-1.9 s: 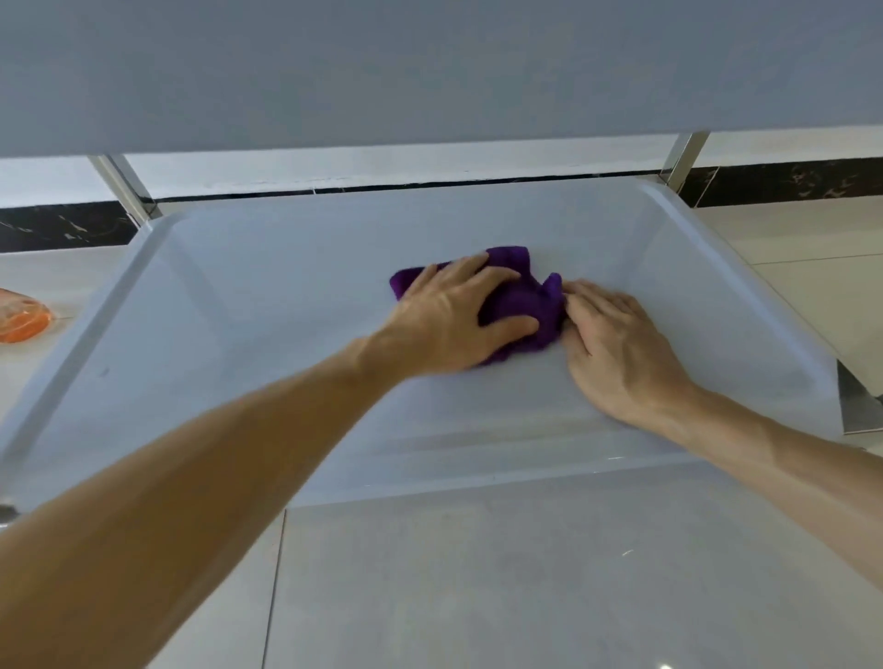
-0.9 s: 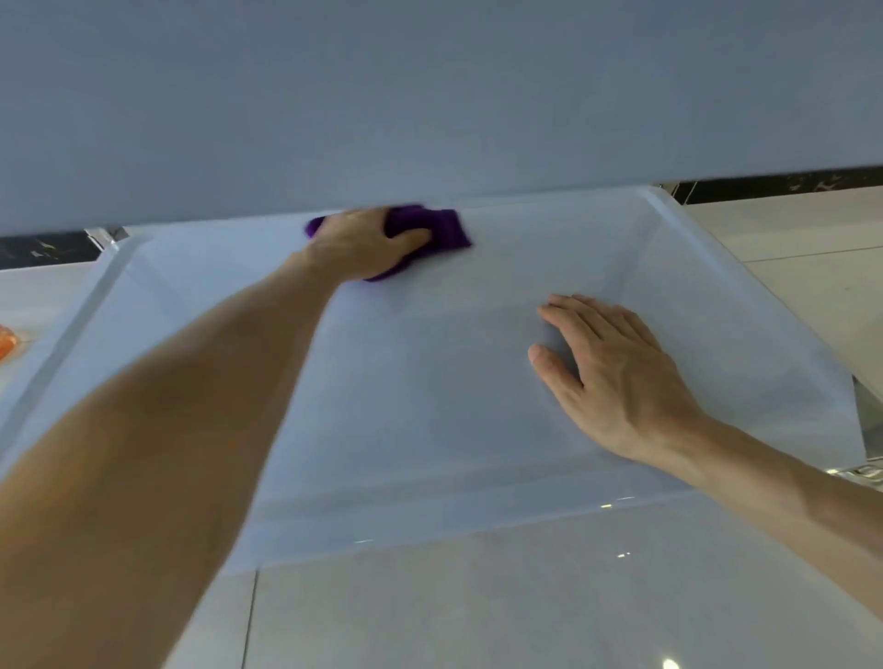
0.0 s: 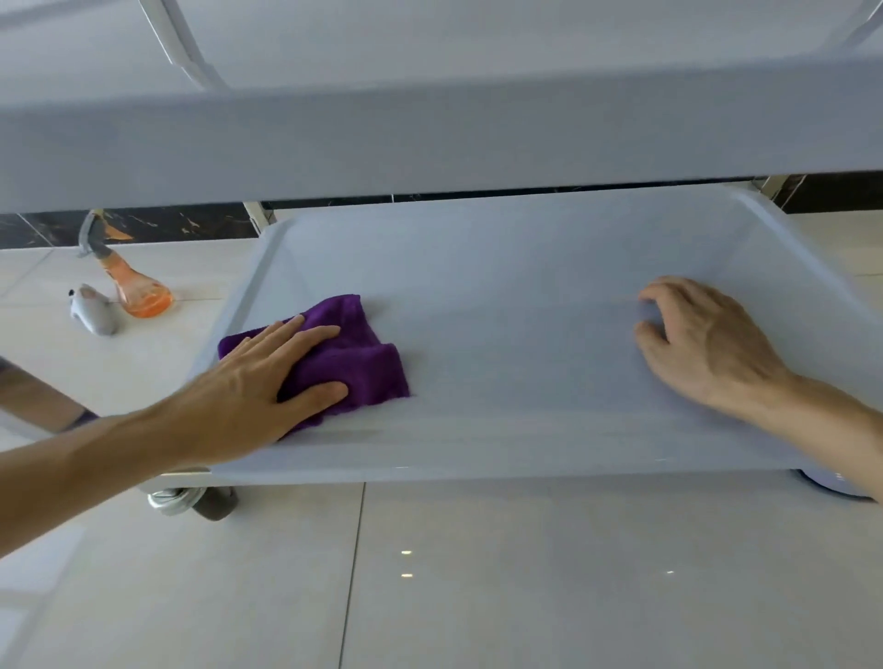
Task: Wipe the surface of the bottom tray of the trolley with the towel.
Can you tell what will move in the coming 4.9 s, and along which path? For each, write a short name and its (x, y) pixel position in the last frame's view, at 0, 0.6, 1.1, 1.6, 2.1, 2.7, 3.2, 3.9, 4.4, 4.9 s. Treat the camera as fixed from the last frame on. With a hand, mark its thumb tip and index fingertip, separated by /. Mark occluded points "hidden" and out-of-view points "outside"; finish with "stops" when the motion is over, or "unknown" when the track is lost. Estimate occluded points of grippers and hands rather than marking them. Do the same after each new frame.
purple towel: (326, 361) (268, 383) (362, 424) (390, 310) (312, 245) (301, 230) (385, 308) (437, 354) (442, 316) (494, 228)
left hand: (340, 389)/(341, 324) (290, 402)/(279, 349) (380, 459)/(371, 382) (425, 331)/(406, 287) (341, 250)/(320, 229) (315, 235)/(300, 213) (395, 327)/(403, 283) (389, 325)/(364, 305) (426, 236)/(419, 224) (445, 244)/(425, 220)
right hand: (644, 326)/(644, 305) (438, 378)/(433, 338) (450, 368)/(434, 336) (449, 370)/(438, 339) (445, 369)/(434, 337) (446, 367)/(432, 339) (460, 335)/(441, 317) (499, 279)/(499, 286) (461, 307)/(459, 250) (546, 238)/(546, 210)

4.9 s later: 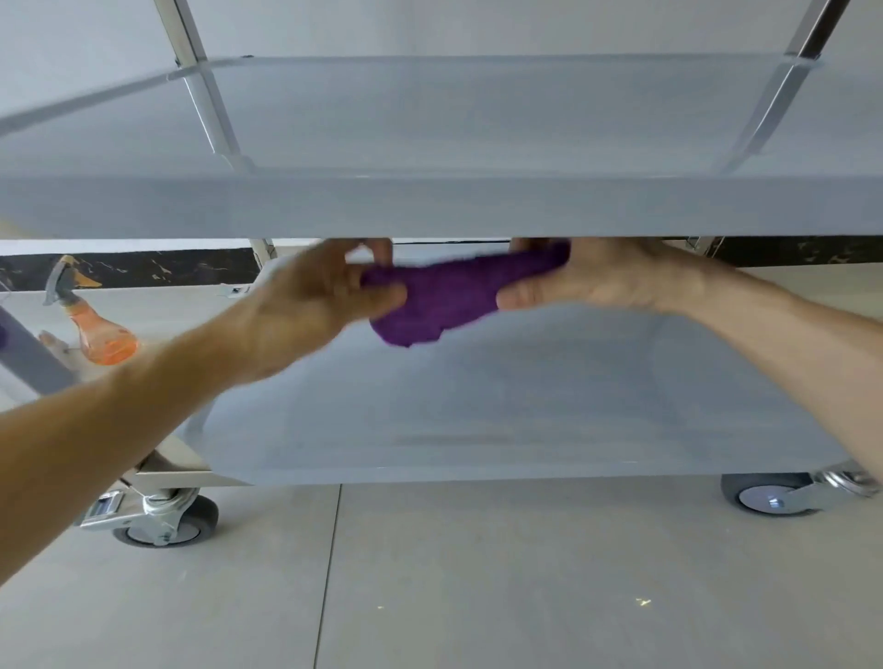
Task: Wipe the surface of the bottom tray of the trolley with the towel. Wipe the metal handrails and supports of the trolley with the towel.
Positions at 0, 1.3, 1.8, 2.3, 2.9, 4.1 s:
purple towel: (455, 292) (461, 387) outside outside hidden hidden
left hand: (413, 307)/(396, 287) (367, 335)/(389, 334) outside unknown
right hand: (498, 303)/(498, 279) (431, 396)/(416, 367) outside/(804, 383) unknown

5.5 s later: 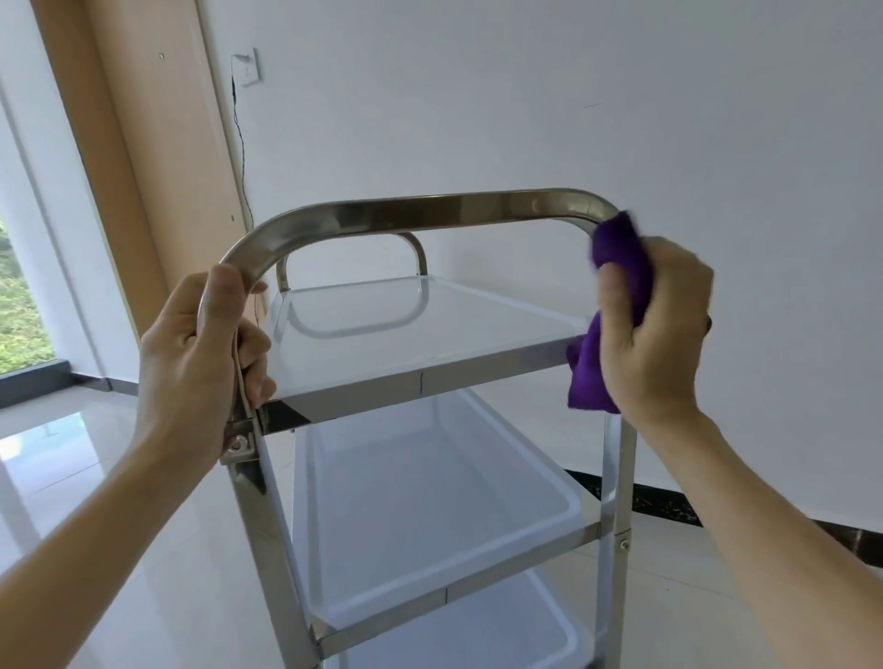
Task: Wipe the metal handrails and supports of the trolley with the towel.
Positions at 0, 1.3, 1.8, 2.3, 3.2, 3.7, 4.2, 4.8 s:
purple towel: (614, 310) (367, 377) (520, 363) (564, 341) (567, 412) (580, 537) (502, 540) (493, 555)
left hand: (215, 255)/(259, 286) (167, 272)/(236, 292) unknown
right hand: (618, 262)/(618, 253) (309, 380)/(331, 354) (504, 320)/(511, 322) (589, 269)/(574, 264) (539, 370)/(590, 345) (560, 502)/(583, 479) (455, 531)/(471, 508) (463, 516)/(475, 521)

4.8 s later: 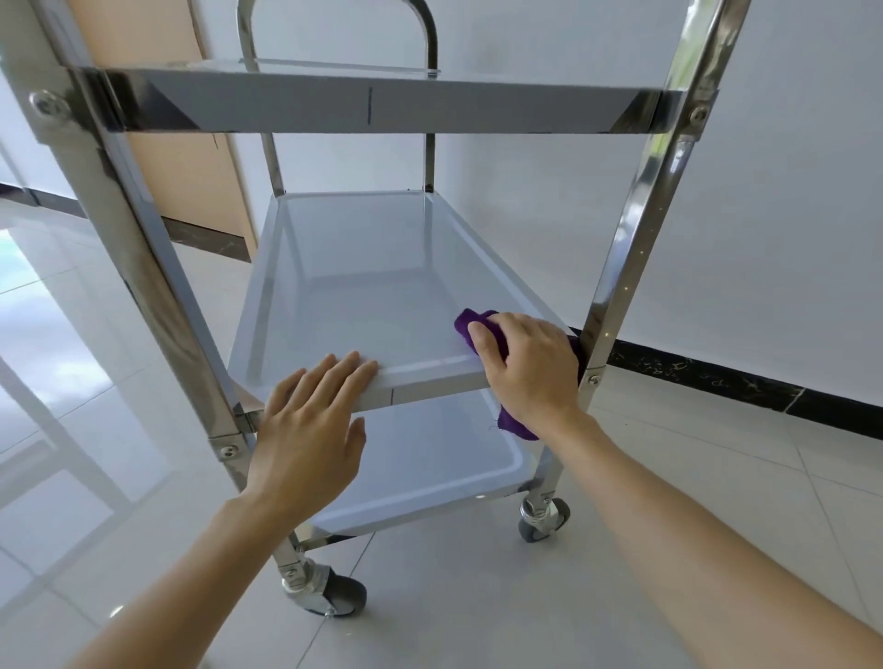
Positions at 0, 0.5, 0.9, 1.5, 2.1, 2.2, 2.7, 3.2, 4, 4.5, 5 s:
purple towel: (510, 366) (434, 368) (311, 396) (417, 401) (267, 482) (268, 502) (265, 519) (335, 505) (437, 498) (338, 524) (417, 521)
left hand: (357, 424)/(368, 368) (196, 344)/(212, 344) (201, 318)/(162, 309) (234, 333)/(203, 283) (267, 367)/(246, 388) (258, 372)/(237, 386) (241, 373)/(222, 382) (258, 469)/(216, 427) (273, 499)/(247, 474) (263, 503)/(240, 472) (168, 492)/(146, 483)
right hand: (485, 325)/(493, 335) (392, 366)/(392, 342) (260, 425)/(259, 379) (393, 389)/(394, 353) (244, 480)/(288, 429) (250, 501)/(288, 448) (250, 507)/(281, 456) (327, 486)/(340, 451) (444, 520)/(407, 480) (345, 540)/(303, 503) (425, 542)/(396, 495)

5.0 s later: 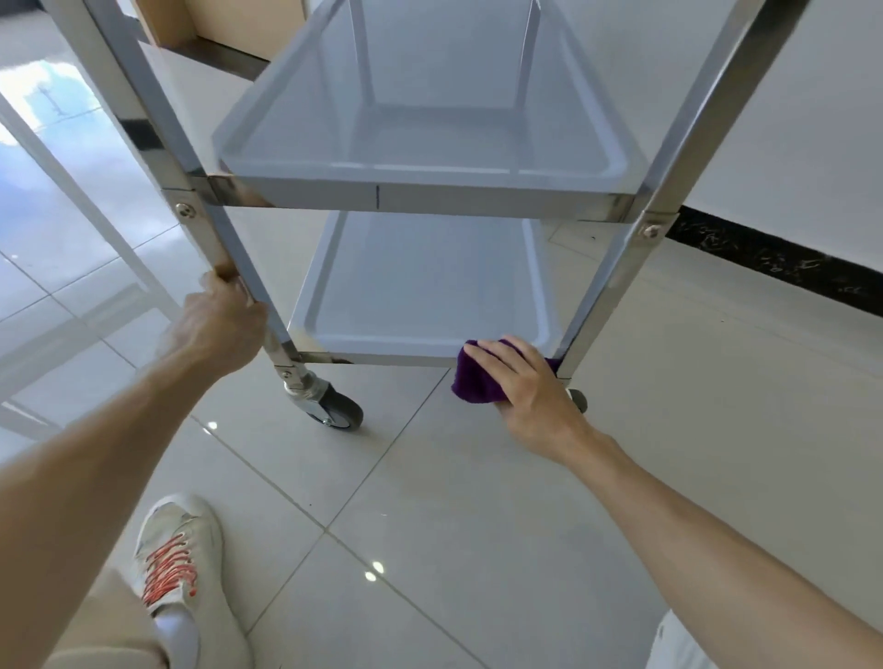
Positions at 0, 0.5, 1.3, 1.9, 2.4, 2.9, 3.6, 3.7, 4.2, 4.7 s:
purple towel: (494, 372) (638, 304) (524, 380) (504, 334) (383, 328) (197, 247) outside outside (36, 318) outside
three-tier metal trolley: (435, 110) (435, 110) (393, 108) (354, 105) (326, 54) (227, 41) outside outside outside outside
left hand: (248, 301)/(225, 290) (525, 153)/(496, 186) (663, 15)/(646, 27) (591, 9)/(581, 21) outside/(295, 24) outside unknown
right hand: (499, 394)/(474, 343) (598, 313)/(665, 246) (493, 381)/(521, 360) (468, 343)/(509, 299) (360, 355)/(362, 296) (202, 285)/(97, 180) outside outside (30, 358)/outside outside

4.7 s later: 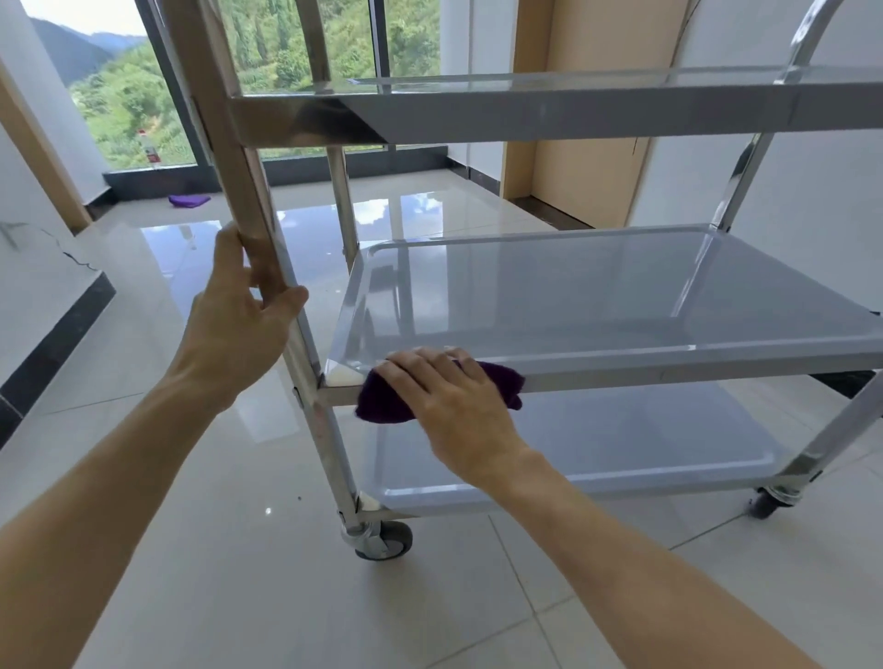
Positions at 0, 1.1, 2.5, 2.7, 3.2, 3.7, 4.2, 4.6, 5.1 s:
purple towel: (435, 389) (517, 395) (683, 381) (671, 383) (685, 382) (840, 239) (872, 112) (676, 111) (699, 121)
three-tier metal trolley: (586, 297) (501, 288) stops
left hand: (308, 284)/(276, 239) (226, 263)/(204, 232) (451, 409)/(479, 340) (416, 413)/(447, 352) (450, 423)/(479, 358) (525, 241)/(537, 198) (518, 157)/(518, 92) (504, 148)/(518, 89) (559, 144)/(531, 70)
right hand: (427, 404)/(387, 359) (497, 417)/(467, 367) (653, 397)/(639, 348) (637, 398)/(626, 351) (654, 397)/(645, 346) (819, 199)/outside (861, 17)/outside (634, 19)/(606, 17) outside

